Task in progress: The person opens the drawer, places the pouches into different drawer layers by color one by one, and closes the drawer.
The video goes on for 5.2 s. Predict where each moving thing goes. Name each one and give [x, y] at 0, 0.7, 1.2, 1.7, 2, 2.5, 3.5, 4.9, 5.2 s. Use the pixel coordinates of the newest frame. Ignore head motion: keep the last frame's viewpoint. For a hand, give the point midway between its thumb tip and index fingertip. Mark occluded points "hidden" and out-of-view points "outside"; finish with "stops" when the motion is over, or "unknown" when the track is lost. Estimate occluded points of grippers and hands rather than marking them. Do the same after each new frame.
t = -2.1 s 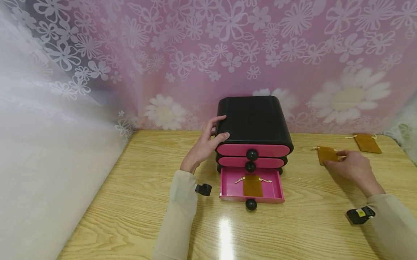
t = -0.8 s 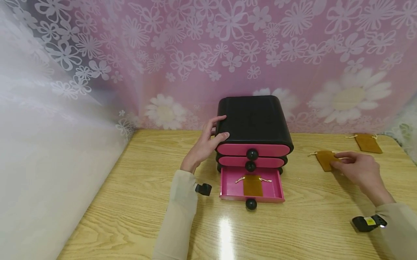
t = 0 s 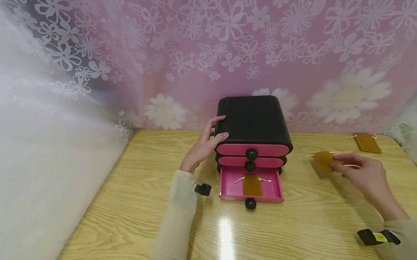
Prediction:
brown drawstring pouch: [324, 161] [310, 171] [303, 175] [289, 183] [280, 184] [267, 183] [258, 181] [260, 182] [261, 183]
right hand: [333, 161] [321, 170] [314, 174] [300, 180] [291, 181] [275, 180] [266, 181] [272, 178] [273, 177]

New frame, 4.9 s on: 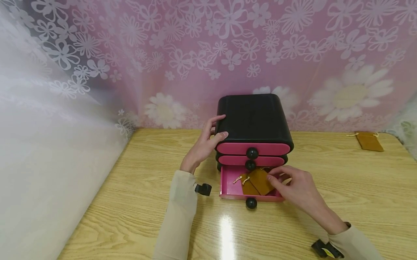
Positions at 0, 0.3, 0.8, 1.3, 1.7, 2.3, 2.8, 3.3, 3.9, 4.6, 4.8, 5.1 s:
right hand: [273, 177] [274, 176] [281, 174] [296, 171] [307, 166] [323, 161] [334, 155] [347, 148] [363, 144] [382, 142] stops

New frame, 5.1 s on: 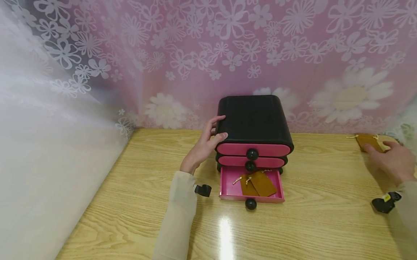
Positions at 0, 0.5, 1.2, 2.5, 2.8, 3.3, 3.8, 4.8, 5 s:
brown drawstring pouch: [369, 143] [369, 142] [368, 144] [359, 148] [354, 150] [343, 155] [331, 164] [303, 177] [296, 179]
right hand: [380, 144] [380, 145] [377, 150] [372, 152] [369, 154] [354, 158] [342, 168] [316, 183] [308, 185]

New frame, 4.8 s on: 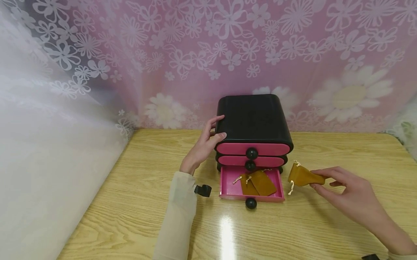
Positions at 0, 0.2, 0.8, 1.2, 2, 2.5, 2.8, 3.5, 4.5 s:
brown drawstring pouch: [303, 176] [295, 178] [274, 180] [266, 179] [252, 178] [251, 179] [253, 180] [253, 174] [253, 174]
right hand: [316, 182] [308, 184] [287, 184] [279, 184] [265, 182] [263, 180] [265, 180] [267, 193] [258, 208]

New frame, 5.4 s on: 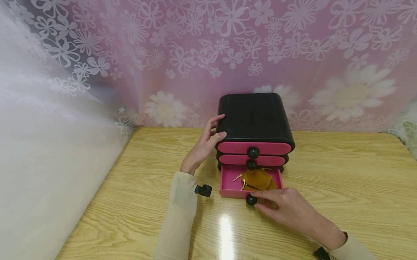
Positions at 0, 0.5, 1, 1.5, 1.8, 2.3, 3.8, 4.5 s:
pink drawer with black knob: [251, 183] [250, 179] [250, 178] [251, 177] [251, 175] [250, 173] [250, 169] [251, 169]
right hand: [258, 202] [255, 194] [253, 193] [255, 190] [256, 186] [256, 181] [259, 175] [260, 176]

